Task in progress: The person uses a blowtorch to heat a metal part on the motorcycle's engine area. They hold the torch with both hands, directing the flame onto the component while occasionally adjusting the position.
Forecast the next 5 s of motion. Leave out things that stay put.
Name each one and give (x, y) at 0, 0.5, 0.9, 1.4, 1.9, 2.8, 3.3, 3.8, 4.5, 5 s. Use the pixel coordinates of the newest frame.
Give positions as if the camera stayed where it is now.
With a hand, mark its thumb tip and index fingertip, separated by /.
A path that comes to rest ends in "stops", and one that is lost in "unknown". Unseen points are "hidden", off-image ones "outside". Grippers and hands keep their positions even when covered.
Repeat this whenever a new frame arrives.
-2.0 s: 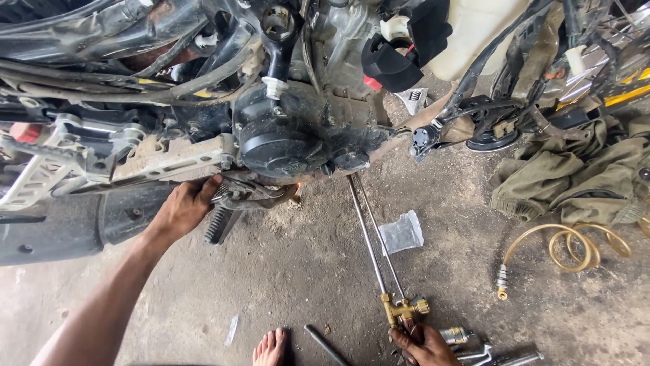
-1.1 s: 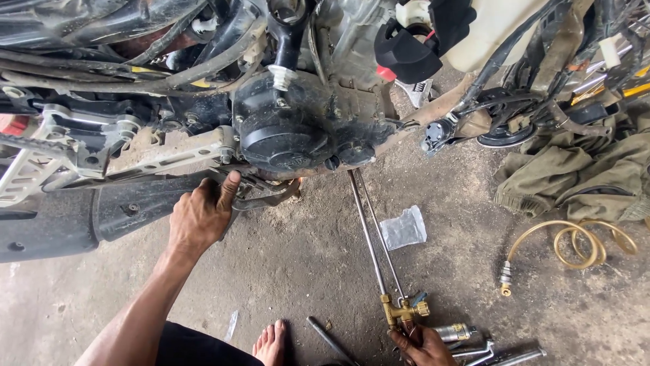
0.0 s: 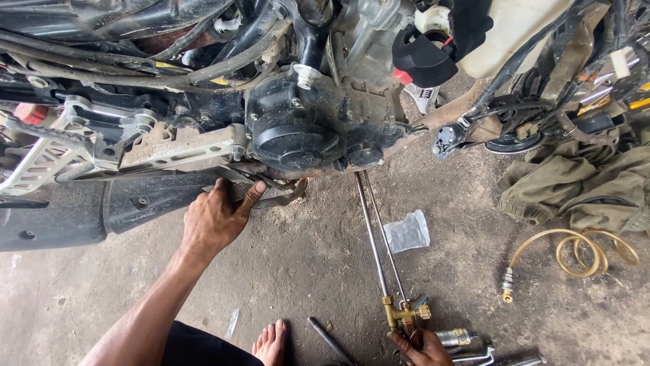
curved metal brake pedal: (282, 200) (282, 201) (283, 201) (288, 200) (290, 201) (294, 201) (295, 203) (298, 202) (294, 201) (290, 201)
left hand: (262, 186)/(231, 204) (266, 191)/(232, 200) (269, 195)/(234, 200) (271, 195)/(236, 200) (268, 198)/(236, 205) (269, 196)/(225, 201) (269, 200)/(226, 210) (281, 206)/(238, 205) (295, 213)/(253, 203) (302, 214)/(258, 200)

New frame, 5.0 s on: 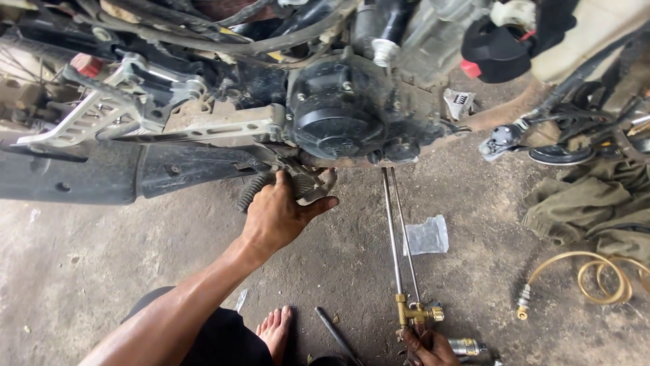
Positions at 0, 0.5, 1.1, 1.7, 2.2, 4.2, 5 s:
brass and steel gas torch: (407, 277) (412, 278) (406, 277) (409, 278) (408, 281) (397, 307) (413, 284)
curved metal brake pedal: (322, 187) (323, 183) (326, 184) (325, 184) (327, 185) (358, 188) (358, 188)
left hand: (335, 201)/(289, 183) (312, 200)/(302, 186) (318, 195)/(299, 173) (326, 193)/(303, 170) (329, 194)/(305, 180) (386, 316)/(388, 308) (379, 275)/(389, 276)
right hand: (405, 334)/(400, 338) (410, 334)/(406, 331) (406, 334)/(396, 336) (408, 335)/(397, 338) (405, 338)/(396, 341) outside/(456, 351) (465, 351)/(487, 318)

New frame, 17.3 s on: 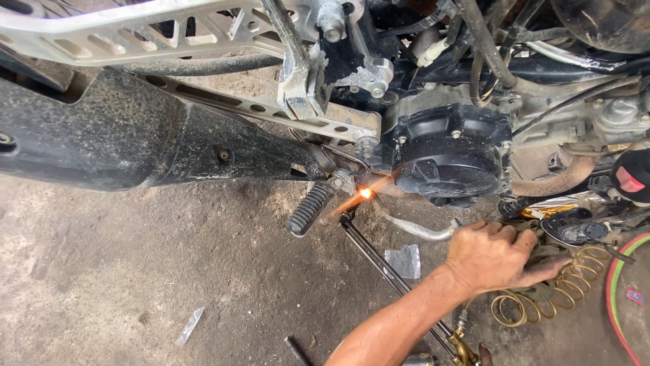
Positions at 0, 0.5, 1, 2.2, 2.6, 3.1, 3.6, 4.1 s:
brass and steel gas torch: hidden hidden hidden (430, 315) (428, 315) (429, 307) (407, 304) (413, 307)
curved metal brake pedal: (418, 231) (415, 230) (411, 226) stops
left hand: (565, 266)/(517, 248) (541, 250)/(517, 242) (518, 234)/(498, 225) (540, 233)/(515, 230) (536, 231)/(513, 226) (539, 223)/(513, 219) (575, 313)/(554, 307) (491, 242)/(486, 254)

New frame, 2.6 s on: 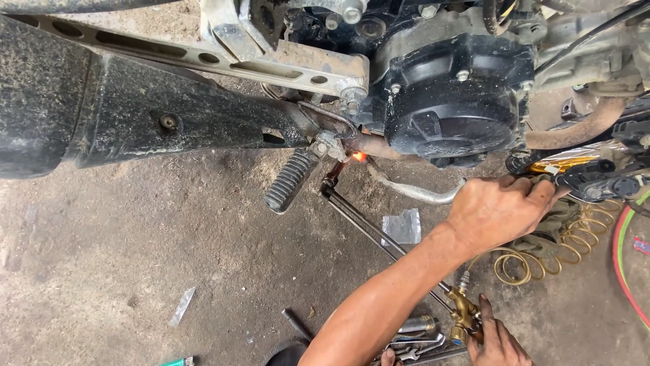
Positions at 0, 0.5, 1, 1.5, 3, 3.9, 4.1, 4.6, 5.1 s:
brass and steel gas torch: (433, 285) (433, 276) (410, 273) (417, 277) (427, 278) (424, 279) (422, 279) (426, 286) (426, 280)
left hand: (562, 199)/(532, 194) (566, 190)/(533, 186) (606, 294)/(577, 284) (508, 216)/(501, 227) (503, 197)/(500, 211) (485, 195)/(489, 202) (487, 200)/(492, 205) (490, 195)/(493, 197) (483, 197)/(489, 198)
right hand: (480, 329)/(483, 296) (476, 323)/(482, 291) (449, 319)/(462, 310) (447, 318)/(470, 288) (468, 315)/(478, 290) (458, 324)/(476, 292) (457, 324)/(475, 293) (457, 327)/(479, 298) (462, 323)/(478, 294)

